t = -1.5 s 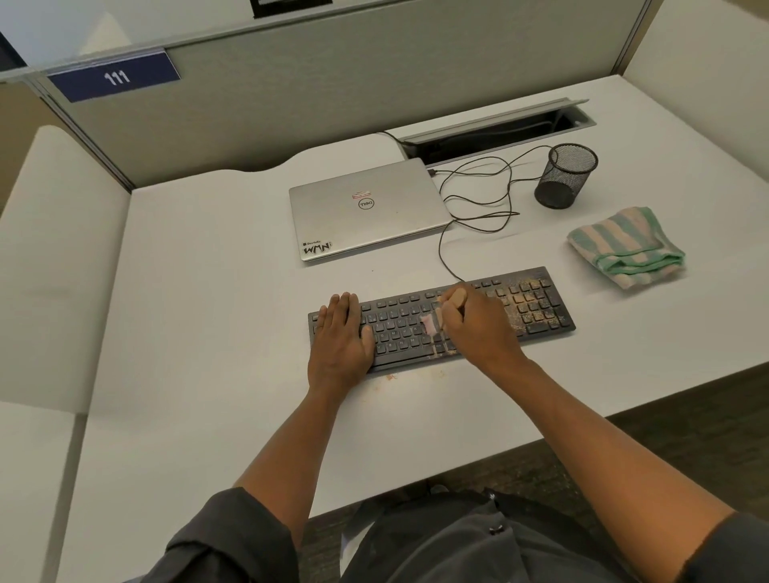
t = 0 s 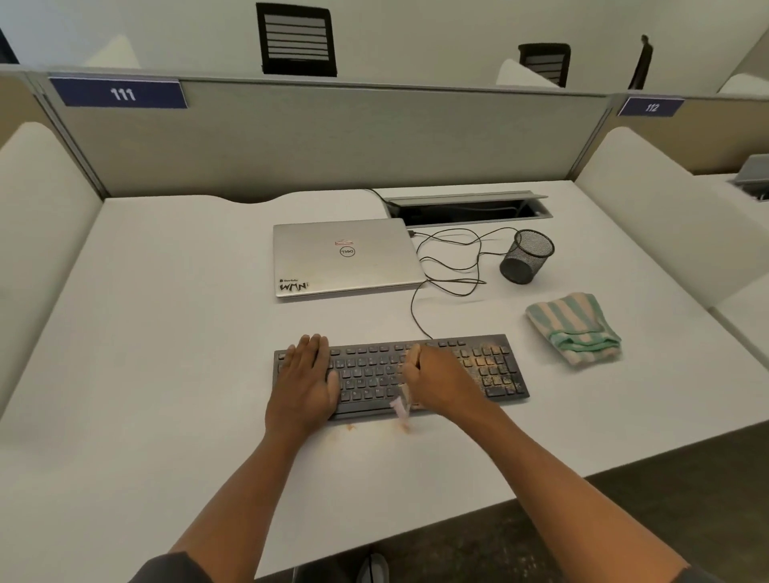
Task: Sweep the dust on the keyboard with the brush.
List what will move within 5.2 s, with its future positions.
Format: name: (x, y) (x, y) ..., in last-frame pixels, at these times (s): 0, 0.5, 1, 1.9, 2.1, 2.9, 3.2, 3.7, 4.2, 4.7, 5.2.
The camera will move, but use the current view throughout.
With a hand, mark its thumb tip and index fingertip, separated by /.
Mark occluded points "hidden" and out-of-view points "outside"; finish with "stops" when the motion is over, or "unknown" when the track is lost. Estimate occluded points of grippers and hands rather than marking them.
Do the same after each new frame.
small wooden-handled brush with pink bristles: (406, 387) (394, 361) (385, 337) (383, 354) (379, 363) (383, 392) (402, 381) (405, 379) (396, 393) (396, 384) (417, 371)
left hand: (332, 371)/(321, 342) (331, 370)/(321, 340) (332, 371)/(321, 340) (331, 371)/(321, 341) (330, 372)/(320, 341) (331, 373)/(320, 340) (330, 372)/(320, 340) (330, 372)/(321, 339) (329, 371)/(320, 340) (353, 367)/(343, 337) (355, 367)/(345, 338)
right hand: (411, 356)/(414, 383) (394, 345)/(393, 360) (397, 329)/(387, 339) (386, 355)/(379, 362) (375, 366)/(375, 376) (399, 378)/(384, 392) (408, 360)/(404, 382) (411, 372)/(405, 378) (410, 395)/(398, 388) (415, 388)/(402, 378) (416, 366)/(414, 369)

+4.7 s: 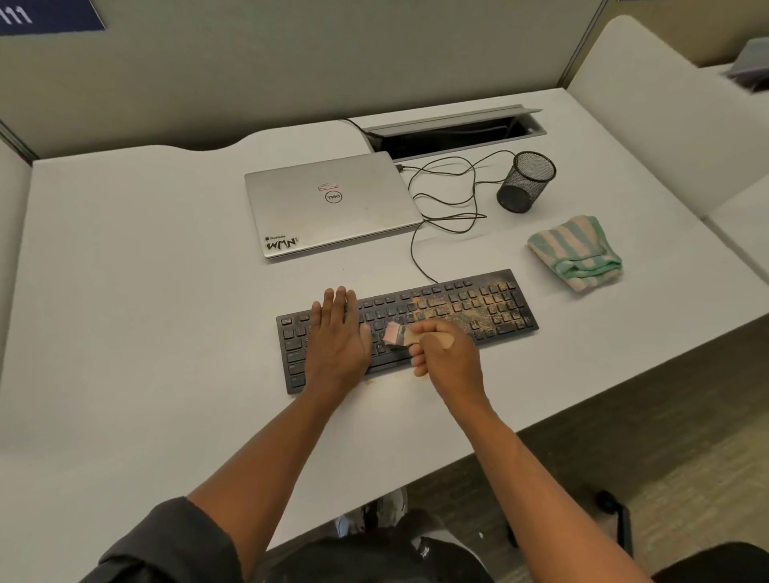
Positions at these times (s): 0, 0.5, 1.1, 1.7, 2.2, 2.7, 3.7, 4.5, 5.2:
small wooden-handled brush with pink bristles: (413, 337) (433, 321) (407, 311) (421, 295) (430, 277) (434, 277) (433, 298) (429, 309) (423, 324)
right hand: (433, 338)/(418, 330) (431, 316)/(429, 319) (409, 303)/(407, 309) (422, 282)/(423, 292) (438, 259)/(433, 276) (443, 261)/(438, 270) (438, 283)/(437, 294) (436, 293)/(432, 306) (433, 302)/(429, 316)

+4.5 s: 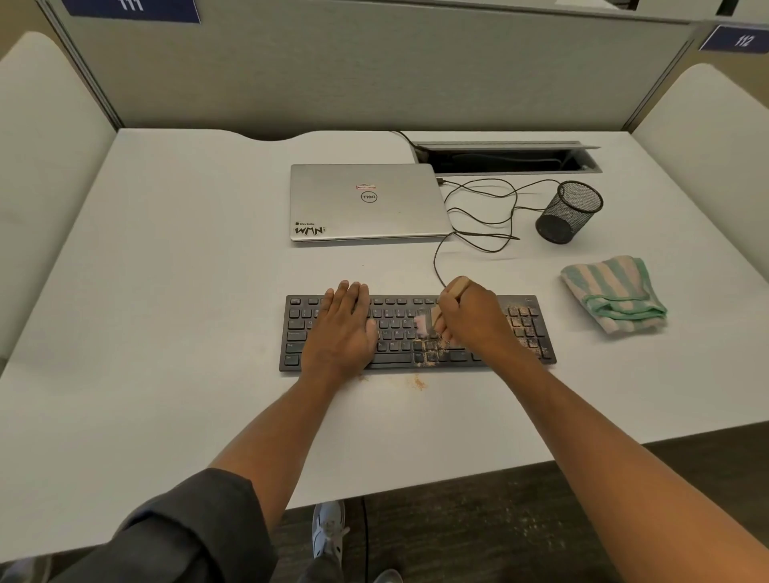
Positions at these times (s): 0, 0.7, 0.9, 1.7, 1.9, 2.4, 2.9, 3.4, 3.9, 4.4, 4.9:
small wooden-handled brush with pink bristles: (437, 314) (427, 328) (443, 317) (441, 331) (437, 341) (432, 347) (431, 326) (440, 340) (404, 339) (421, 329) (420, 327)
right hand: (447, 299)/(441, 312) (441, 307)/(435, 320) (453, 301)/(446, 313) (449, 309)/(442, 328) (444, 321)/(440, 341) (442, 324)/(436, 343) (443, 317)/(432, 328) (453, 334)/(439, 351) (416, 349)/(402, 326) (434, 350)/(422, 320) (421, 351)/(409, 322)

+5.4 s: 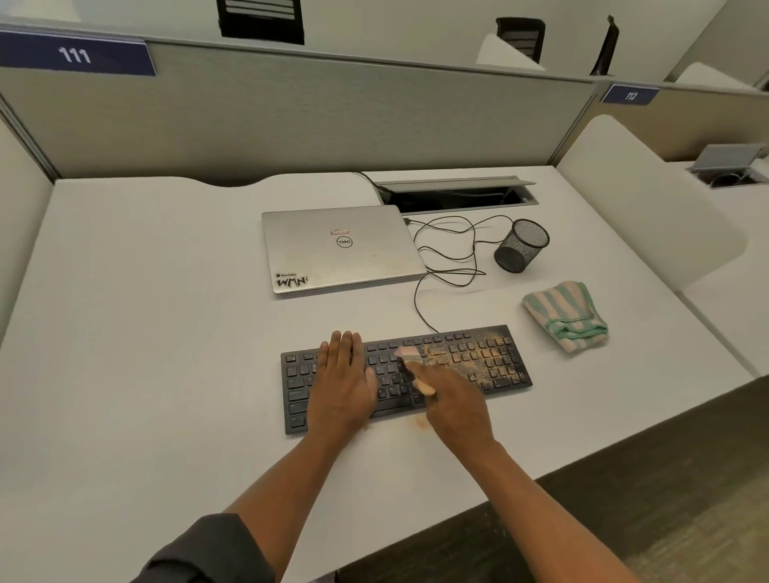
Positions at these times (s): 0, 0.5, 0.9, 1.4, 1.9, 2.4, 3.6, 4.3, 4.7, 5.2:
small wooden-handled brush with pink bristles: (416, 369) (424, 359) (429, 356) (451, 346) (448, 336) (441, 338) (453, 382) (430, 370) (426, 357) (422, 347)
right hand: (427, 389)/(411, 363) (437, 377)/(425, 351) (443, 369)/(432, 348) (458, 353)/(445, 333) (459, 314)/(453, 337) (456, 314)/(453, 346) (449, 390)/(446, 373) (422, 380)/(423, 371) (416, 355)/(420, 361) (427, 343)/(421, 348)

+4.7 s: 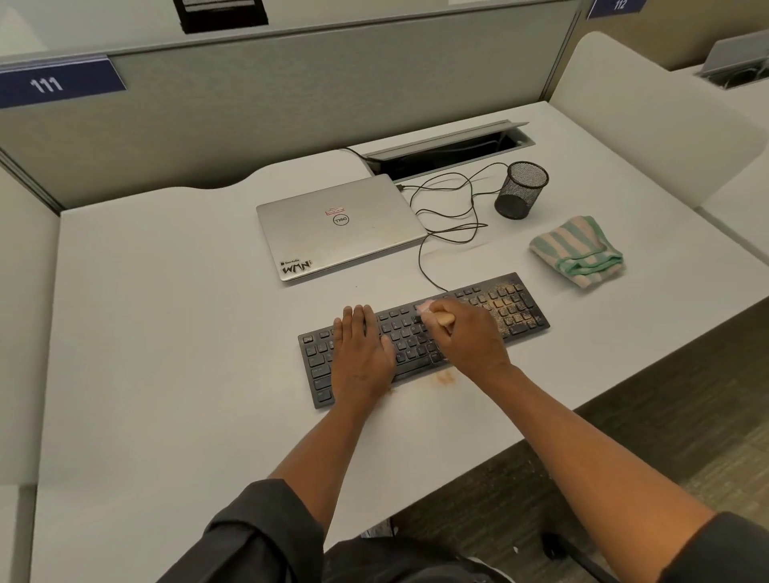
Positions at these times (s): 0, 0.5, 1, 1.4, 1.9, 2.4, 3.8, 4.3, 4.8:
small wooden-handled brush with pink bristles: (435, 315) (430, 306) (422, 304) (415, 311) (423, 329) (424, 297) (432, 324) (418, 327) (426, 329)
left hand: (384, 337)/(364, 309) (383, 336)/(363, 310) (383, 336)/(363, 309) (383, 336)/(363, 310) (382, 336)/(363, 309) (383, 336)/(362, 308) (373, 337)/(356, 308) (348, 341)/(335, 313) (347, 343)/(336, 313)
right hand: (425, 315)/(430, 320) (434, 301)/(429, 307) (425, 297)/(429, 307) (418, 299)/(421, 311) (421, 307)/(426, 325) (423, 285)/(427, 299) (434, 304)/(431, 316) (421, 311)/(417, 322) (430, 314)/(423, 322)

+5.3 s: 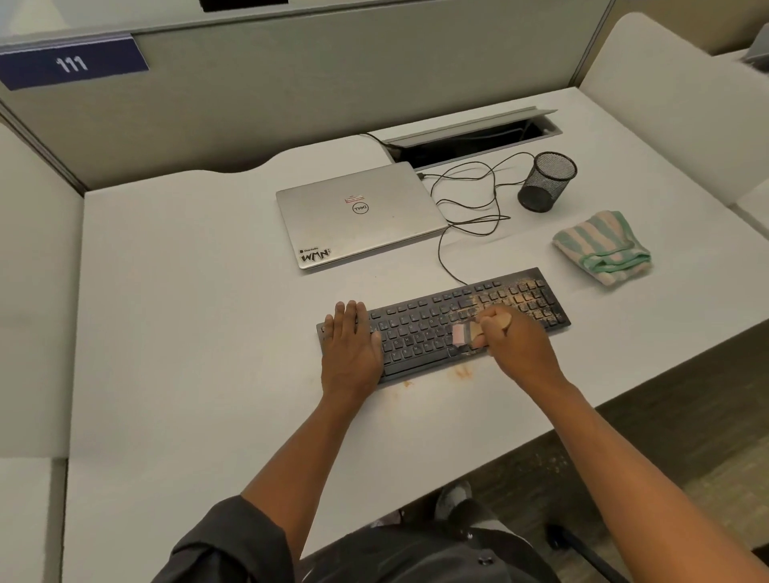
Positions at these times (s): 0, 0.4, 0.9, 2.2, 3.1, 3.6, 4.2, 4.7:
small wooden-handled brush with pink bristles: (477, 331) (493, 337) (511, 331) (477, 339) (459, 287) (465, 292) (482, 271) (479, 263)
left hand: (373, 330)/(357, 304) (414, 321)/(396, 293) (420, 319)/(399, 292) stops
right hand: (487, 317)/(476, 326) (501, 328)/(490, 339) (517, 317)/(508, 325) (487, 359)/(472, 347) (459, 271)/(463, 286) (467, 271)/(471, 289) (487, 252)/(484, 271) (482, 249)/(478, 262)

